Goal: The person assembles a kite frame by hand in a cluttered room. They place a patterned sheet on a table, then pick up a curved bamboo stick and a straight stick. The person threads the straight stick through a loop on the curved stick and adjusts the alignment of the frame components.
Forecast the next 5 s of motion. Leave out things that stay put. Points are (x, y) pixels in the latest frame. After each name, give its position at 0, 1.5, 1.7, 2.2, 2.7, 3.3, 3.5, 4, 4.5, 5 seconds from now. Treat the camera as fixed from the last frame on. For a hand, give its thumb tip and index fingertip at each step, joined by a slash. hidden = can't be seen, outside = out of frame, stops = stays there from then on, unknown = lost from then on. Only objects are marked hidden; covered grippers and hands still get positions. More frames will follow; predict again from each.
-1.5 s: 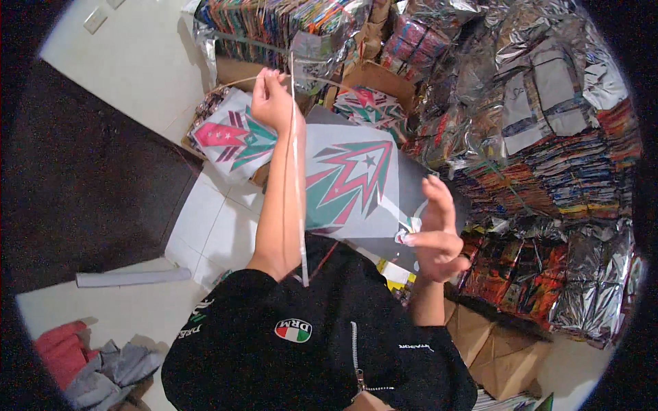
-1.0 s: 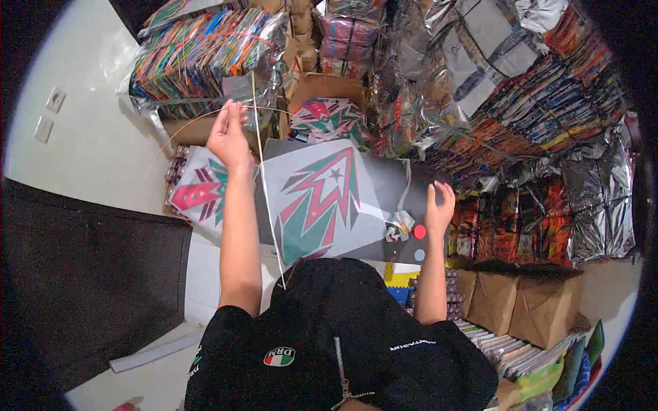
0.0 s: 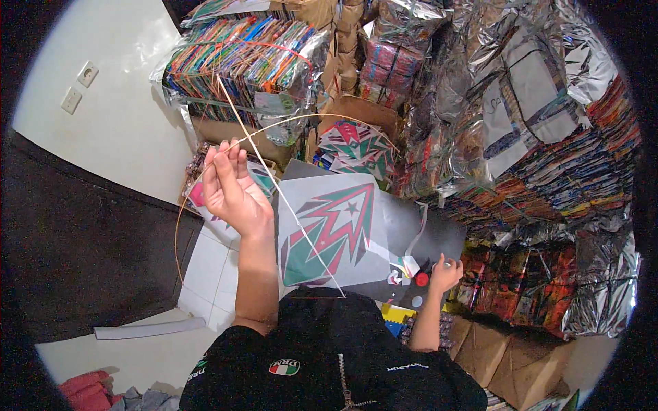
bamboo kite frame: (255, 149) (274, 167) (265, 171) (245, 182) (245, 183) (244, 182) (245, 180) (246, 179) (259, 180) (273, 165)
left hand: (216, 160)/(214, 148) (234, 174)/(233, 160) (224, 177)/(224, 164) (205, 189)/(204, 176) (204, 190)/(204, 176) (204, 185)/(203, 172) (206, 184)/(205, 171) (208, 183)/(208, 170) (221, 179)/(221, 168) (233, 172)/(231, 159)
right hand: (442, 256)/(451, 261) (416, 224)/(444, 203) (382, 215)/(419, 189) (357, 218)/(393, 193) (355, 211)/(390, 189) (367, 218)/(397, 202) (363, 212)/(392, 194) (335, 198)/(365, 176) (322, 195)/(350, 168) (441, 265)/(453, 262)

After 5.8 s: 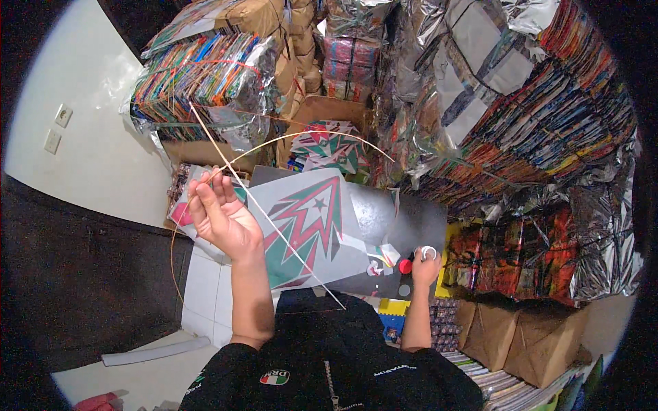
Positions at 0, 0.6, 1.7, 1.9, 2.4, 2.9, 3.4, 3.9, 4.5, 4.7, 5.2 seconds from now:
bamboo kite frame: (236, 177) (247, 184) (257, 214) (260, 217) (256, 218) (246, 211) (252, 201) (258, 203) (269, 192) (274, 181) (297, 164)
left hand: (199, 192)/(196, 180) (209, 203)/(204, 190) (218, 233)/(218, 222) (219, 235)/(220, 225) (218, 236)/(218, 226) (212, 227)/(210, 217) (217, 216)/(215, 205) (224, 215)/(221, 205) (238, 201)/(236, 190) (246, 184)/(243, 172) (279, 165)/(271, 154)
right hand: (418, 250)/(427, 254) (418, 218)/(432, 200) (328, 205)/(354, 162) (323, 205)/(349, 163) (306, 211)/(330, 167) (416, 222)/(431, 210) (420, 254)/(432, 251) (418, 253)/(428, 252) (423, 251)/(430, 252) (430, 242)/(439, 235) (255, 326)/(232, 286)

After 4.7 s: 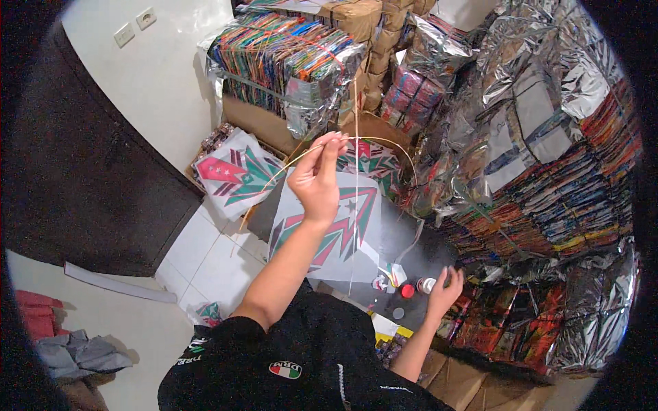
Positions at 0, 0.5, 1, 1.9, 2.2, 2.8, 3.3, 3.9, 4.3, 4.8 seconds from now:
bamboo kite frame: (357, 152) (381, 147) (376, 141) (382, 135) (376, 136) (354, 134) (350, 126) (355, 129) (349, 134) (346, 134)
left hand: (332, 143)/(332, 133) (365, 141)/(362, 130) (363, 150)/(350, 131) (363, 131)/(363, 115) (362, 125)/(363, 113) (337, 127)/(345, 115) (332, 129)/(336, 113) (327, 133)/(338, 118) (333, 126)/(335, 115) (333, 121)/(336, 113)
right hand: (442, 271)/(450, 269) (294, 271)/(295, 219) (288, 251)/(287, 199) (251, 227)/(258, 175) (219, 232)/(227, 183) (214, 201)/(240, 151) (222, 186)/(245, 138) (216, 186)/(239, 140) (198, 201)/(215, 156) (190, 223)/(196, 184)

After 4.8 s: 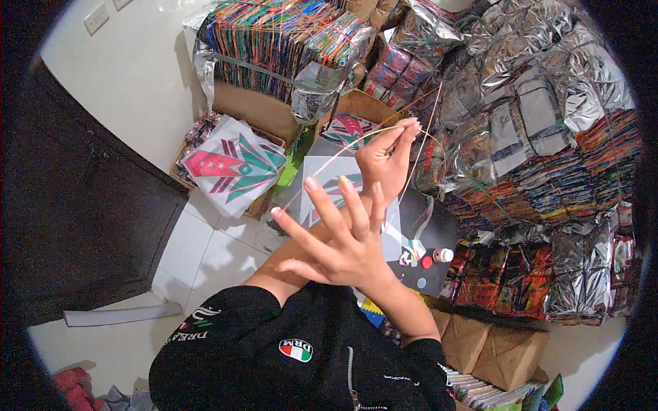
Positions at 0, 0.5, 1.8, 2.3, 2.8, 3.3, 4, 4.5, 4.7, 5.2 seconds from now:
bamboo kite frame: (423, 144) (407, 136) (365, 114) (372, 121) (402, 111) (405, 118) stops
left hand: (410, 130)/(409, 120) (391, 121)/(391, 111) (337, 88)/(328, 79) (343, 92)/(332, 83) (385, 98)/(381, 88) (394, 109)/(391, 101) (397, 112)/(392, 100) (394, 110)/(389, 99) (395, 109)/(390, 98) (386, 112)/(387, 98)
right hand: (285, 262)/(285, 214) (394, 288)/(407, 244) (436, 252)/(445, 256) (435, 252)/(441, 256) (474, 211)/(481, 191) (344, 267)/(328, 231) (334, 271)/(316, 239) (346, 271)/(327, 231) (342, 256)/(326, 214) (343, 241)/(332, 194)

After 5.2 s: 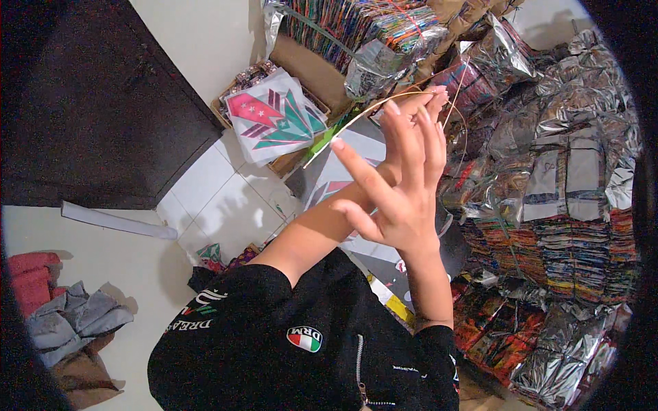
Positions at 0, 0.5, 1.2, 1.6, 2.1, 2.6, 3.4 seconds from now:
bamboo kite frame: (449, 111) (451, 112) (449, 112) (452, 109) (445, 114) (436, 104) (471, 110)
left hand: (429, 100)/(434, 88) (419, 115)/(430, 92) (431, 109)/(436, 89) (431, 110)/(436, 92) (428, 102)/(428, 88) (407, 79)/(410, 67) (438, 86)/(443, 71)
right hand: (334, 202)/(340, 150) (331, 192)/(342, 139) (333, 181)/(351, 123) (351, 165)/(368, 115) (357, 186)/(381, 137) (462, 257)/(471, 261) (440, 267)/(445, 274)

